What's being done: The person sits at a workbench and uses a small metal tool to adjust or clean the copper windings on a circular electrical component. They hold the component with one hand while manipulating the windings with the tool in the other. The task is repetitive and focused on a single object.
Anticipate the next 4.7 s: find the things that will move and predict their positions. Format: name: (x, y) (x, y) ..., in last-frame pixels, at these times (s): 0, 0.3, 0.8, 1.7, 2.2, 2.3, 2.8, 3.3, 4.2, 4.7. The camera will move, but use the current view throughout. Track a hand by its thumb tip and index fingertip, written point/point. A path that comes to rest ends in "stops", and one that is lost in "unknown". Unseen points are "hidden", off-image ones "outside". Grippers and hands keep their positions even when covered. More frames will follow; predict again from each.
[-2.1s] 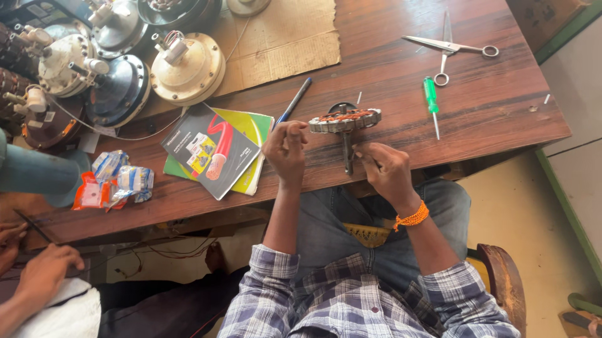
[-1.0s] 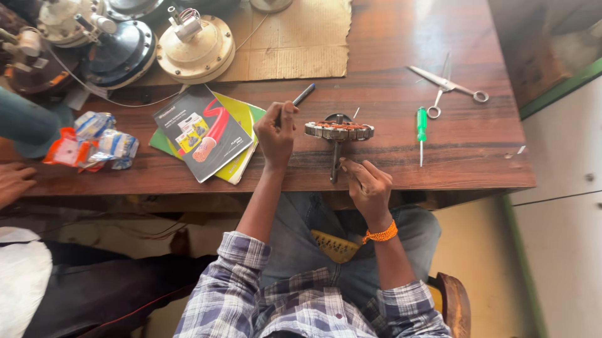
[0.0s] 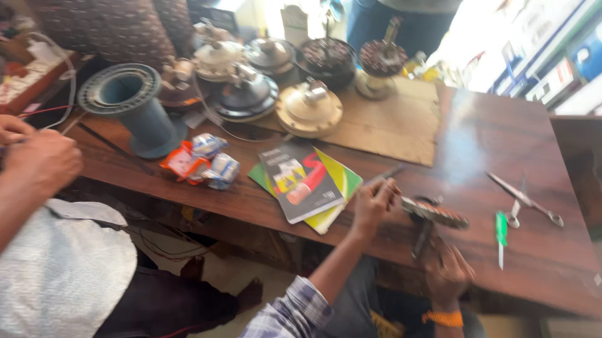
circular stator with copper windings: (434, 213) (434, 213) (429, 219) (432, 217) (433, 218) (432, 219) (443, 221) (433, 222) (428, 219) (428, 218)
left hand: (393, 176)/(400, 190) (398, 191)/(398, 201) (410, 245)/(434, 240) (430, 233)/(427, 237) (435, 232)/(431, 235) (435, 235)/(429, 237) (440, 241)/(436, 220) (431, 235)/(448, 201) (427, 236)/(422, 233) (429, 228)/(427, 229)
right hand: (436, 244)/(435, 233) (432, 255)/(429, 242) (426, 252)/(427, 240) (454, 223)/(457, 222) (458, 209)/(464, 207) (462, 214)/(467, 213) (473, 216)/(471, 214) (456, 260)/(452, 251) (440, 235)/(447, 234) (449, 208)/(449, 206)

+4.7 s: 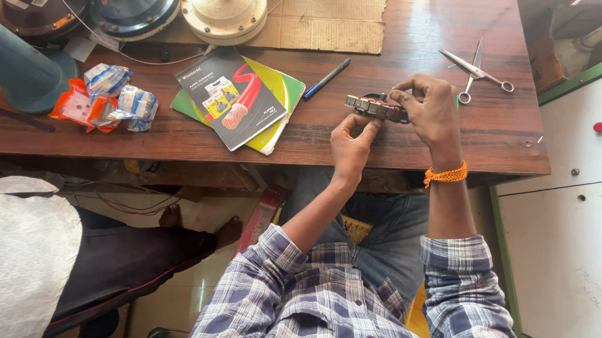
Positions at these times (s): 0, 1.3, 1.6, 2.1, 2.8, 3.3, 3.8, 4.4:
left hand: (378, 119)/(377, 120) (378, 123)/(372, 128) (376, 118)/(373, 126) (387, 127)/(402, 96) (387, 125)/(391, 98) (379, 131)/(387, 127) (378, 123)/(370, 131) (390, 128)/(388, 104)
right hand: (397, 93)/(398, 90) (397, 116)/(401, 115) (391, 88)/(389, 85) (428, 114)/(427, 111) (399, 133)/(396, 128) (381, 147)/(382, 144) (392, 104)/(396, 102) (420, 104)/(423, 104)

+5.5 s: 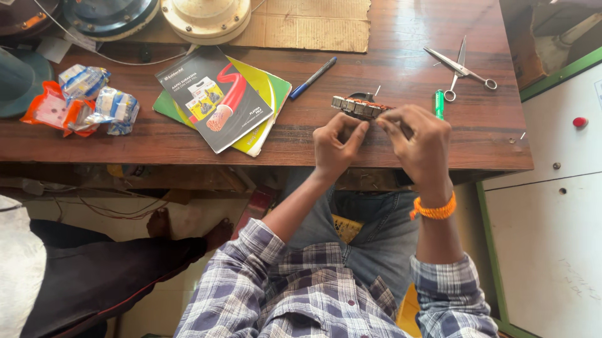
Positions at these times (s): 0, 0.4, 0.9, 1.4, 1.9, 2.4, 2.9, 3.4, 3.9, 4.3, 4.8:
left hand: (364, 124)/(359, 127) (366, 121)/(361, 130) (381, 127)/(390, 94) (379, 127)/(383, 108) (366, 133)/(377, 126) (365, 124)/(363, 127) (370, 120)/(368, 125) (383, 126)/(390, 80) (377, 126)/(380, 73) (364, 136)/(373, 128) (363, 122)/(360, 128)
right hand: (381, 119)/(385, 118) (383, 91)/(383, 88) (410, 103)/(413, 101) (386, 132)/(385, 127) (377, 145)/(375, 141) (373, 103)/(377, 102) (400, 99)/(402, 96) (407, 122)/(408, 120) (378, 136)/(379, 130) (389, 147)/(387, 140) (374, 95)/(376, 92)

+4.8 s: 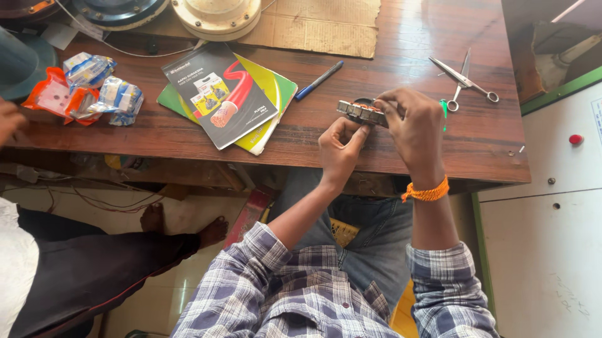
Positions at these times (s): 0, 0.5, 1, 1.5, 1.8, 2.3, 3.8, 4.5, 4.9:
left hand: (366, 127)/(363, 133) (377, 136)/(385, 117) (378, 134)/(387, 96) (365, 146)/(374, 137) (370, 132)/(365, 135) (370, 130)/(366, 133) (371, 134)/(365, 135) (380, 139)/(381, 123) (380, 137)/(386, 98)
right hand: (379, 101)/(382, 98) (407, 113)/(411, 109) (394, 146)/(389, 142) (383, 158)/(381, 151) (384, 123)/(389, 123) (399, 102)/(400, 101) (390, 136)/(394, 136) (400, 107)/(402, 108) (394, 129)/(397, 128)

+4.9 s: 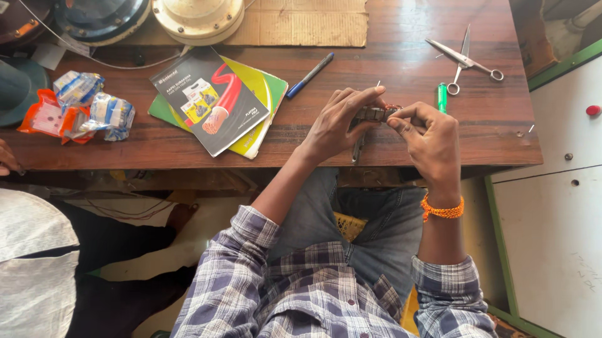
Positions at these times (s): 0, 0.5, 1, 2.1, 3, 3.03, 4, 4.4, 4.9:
left hand: (377, 128)/(379, 88) (367, 136)/(376, 130) (368, 126)/(362, 132) (377, 130)/(386, 87) (357, 139)/(372, 129) (358, 139)/(373, 129) (376, 130)/(374, 126) (378, 128)/(382, 86) (380, 124)/(381, 107)
right hand: (390, 119)/(394, 117) (378, 148)/(377, 144) (383, 122)/(390, 121) (387, 124)/(390, 125) (377, 147)/(377, 144) (378, 148)/(378, 144) (401, 95)/(403, 93) (399, 124)/(401, 121) (384, 131)/(385, 127)

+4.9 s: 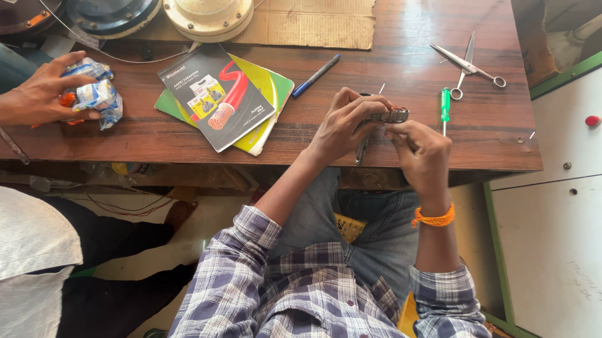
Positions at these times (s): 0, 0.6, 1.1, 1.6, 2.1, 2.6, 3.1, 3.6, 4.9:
left hand: (384, 126)/(386, 109) (378, 134)/(371, 133) (372, 123)/(369, 125) (375, 125)/(362, 133) (381, 130)/(384, 82) (376, 130)/(383, 84) (355, 134)/(385, 119) (364, 129)/(362, 125) (377, 126)/(374, 78)
right hand: (388, 133)/(389, 129) (395, 139)/(397, 134) (389, 93)/(389, 90) (400, 93)/(405, 88) (431, 115)/(432, 113) (397, 145)/(393, 140) (364, 142)/(363, 136) (392, 137)/(395, 133) (391, 127)/(393, 124)

